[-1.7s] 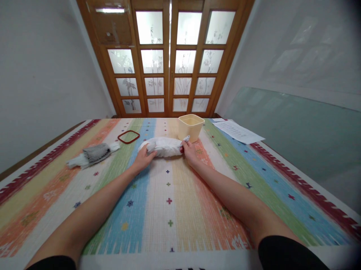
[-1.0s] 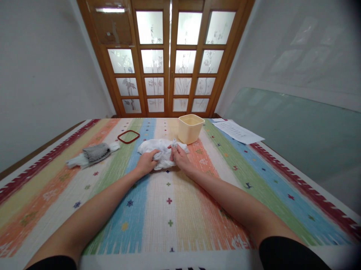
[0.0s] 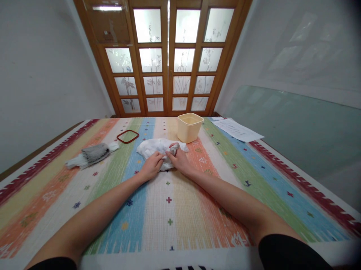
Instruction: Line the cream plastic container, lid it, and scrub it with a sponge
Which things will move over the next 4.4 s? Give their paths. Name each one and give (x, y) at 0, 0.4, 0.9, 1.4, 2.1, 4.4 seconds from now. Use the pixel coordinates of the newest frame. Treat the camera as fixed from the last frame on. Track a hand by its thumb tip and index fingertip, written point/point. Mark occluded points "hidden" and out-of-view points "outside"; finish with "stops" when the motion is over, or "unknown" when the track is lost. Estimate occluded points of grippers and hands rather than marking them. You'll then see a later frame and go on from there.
crumpled white plastic bag bundle: (162, 149) (162, 149) (162, 148) (162, 148) (163, 151) (168, 155)
left hand: (163, 160)/(168, 160) (161, 161)/(161, 161) (164, 168)/(168, 154) (160, 153)/(161, 152) (159, 156)/(162, 153) (156, 159)/(162, 151)
right hand: (167, 152)/(170, 149) (162, 160)/(163, 158) (168, 158)/(165, 159) (162, 159)/(161, 151) (166, 153)/(165, 152) (176, 143)/(178, 150)

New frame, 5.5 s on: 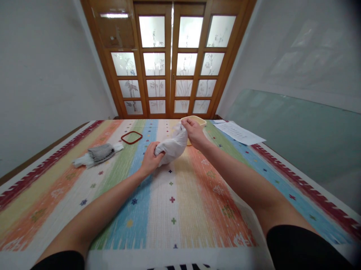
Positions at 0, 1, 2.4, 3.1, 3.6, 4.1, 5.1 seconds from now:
crumpled white plastic bag bundle: (171, 147) (163, 155) (158, 158) (156, 156) (155, 164) (157, 163) (164, 156)
left hand: (162, 152)/(162, 147) (158, 146)/(160, 146) (150, 141)/(154, 143) (150, 141)/(149, 135) (155, 150)/(156, 153) unknown
right hand: (184, 117)/(187, 124) (167, 133)/(168, 138) (162, 150)/(161, 151) (158, 160)/(156, 151) (160, 162)/(158, 152) (159, 160)/(159, 151) (170, 143)/(167, 140)

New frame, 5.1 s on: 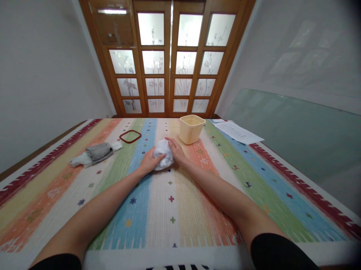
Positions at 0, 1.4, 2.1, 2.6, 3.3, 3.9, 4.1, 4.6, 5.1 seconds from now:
crumpled white plastic bag bundle: (163, 154) (163, 155) (159, 148) (160, 156) (158, 153) (171, 135) (217, 112) (224, 140) (221, 136)
left hand: (165, 154)/(162, 150) (162, 153)/(161, 148) (157, 146)/(156, 142) (153, 145)/(158, 145) (157, 148)/(154, 143) (157, 149)/(160, 150) (162, 153)/(164, 154) (167, 158)/(169, 159) (168, 158)/(170, 160)
right hand: (169, 142)/(166, 139) (172, 142)/(169, 138) (164, 147)/(166, 139) (167, 145)/(165, 143) (165, 146)/(164, 142) (176, 130)/(177, 124) (222, 111)/(226, 106) (225, 134)/(226, 131) (220, 142)/(222, 137)

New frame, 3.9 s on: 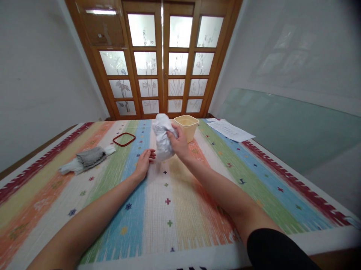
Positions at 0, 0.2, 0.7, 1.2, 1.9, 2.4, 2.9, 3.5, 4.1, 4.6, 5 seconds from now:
crumpled white plastic bag bundle: (163, 137) (208, 112) (217, 139) (214, 135) (219, 135) stops
cream plastic container: (187, 127) (187, 127) (187, 127) (187, 127) (185, 129) (159, 135) (150, 134) stops
red-rimmed clear lid: (124, 140) (124, 140) (124, 140) (124, 140) (124, 140) (124, 140) (124, 140) (124, 138) (112, 147) (110, 145) (111, 141)
grey scrubbing sponge: (91, 157) (91, 157) (91, 157) (91, 157) (91, 157) (91, 157) (91, 157) (91, 157) (91, 157) (92, 153) (90, 148)
left hand: (151, 151)/(155, 152) (157, 155)/(159, 155) (162, 159)/(164, 161) (163, 160)/(165, 162) (161, 160)/(163, 160) (151, 152)/(150, 146) (145, 148)/(140, 139) (129, 145)/(128, 143) (115, 154)/(114, 149) (95, 155)/(95, 154) (90, 151)/(91, 150)
right hand: (169, 131)/(171, 125) (214, 111)/(218, 106) (218, 132)/(219, 130) (213, 141)/(215, 135) (203, 126)/(194, 126) (177, 136)/(172, 137) (164, 142)/(161, 139) (166, 144)/(165, 142) (166, 145)/(164, 144) (158, 153)/(157, 157) (122, 159)/(121, 150)

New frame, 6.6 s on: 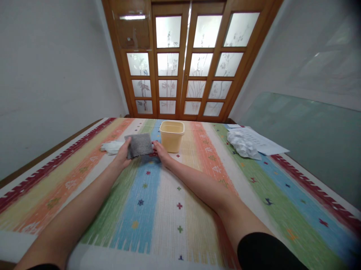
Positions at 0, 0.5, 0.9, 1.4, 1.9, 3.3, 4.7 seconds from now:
cream plastic container: (172, 137) (172, 137) (172, 137) (173, 136) (179, 140) (189, 153) (194, 156)
grey scrubbing sponge: (139, 146) (165, 151) (176, 148) (207, 132) (205, 133) (187, 154) (194, 155)
right hand: (152, 142)/(149, 145) (173, 147)/(167, 149) (176, 150)/(174, 146) (206, 130)/(210, 131) (199, 134)/(202, 135) (179, 162)/(174, 161) (183, 162)/(182, 164)

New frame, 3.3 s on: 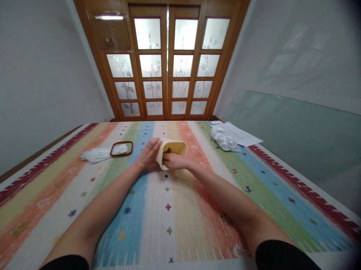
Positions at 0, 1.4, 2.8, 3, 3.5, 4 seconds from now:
cream plastic container: (171, 153) (176, 155) (175, 154) (173, 151) (170, 146) (174, 150)
left hand: (162, 160)/(162, 142) (167, 164)/(166, 144) (165, 162)/(164, 143) (164, 161)/(161, 141) (166, 159)/(157, 137) (166, 161)/(162, 140)
right hand: (165, 163)/(160, 163) (168, 162)/(167, 165) (164, 164)/(160, 166) (166, 163)/(163, 167) stops

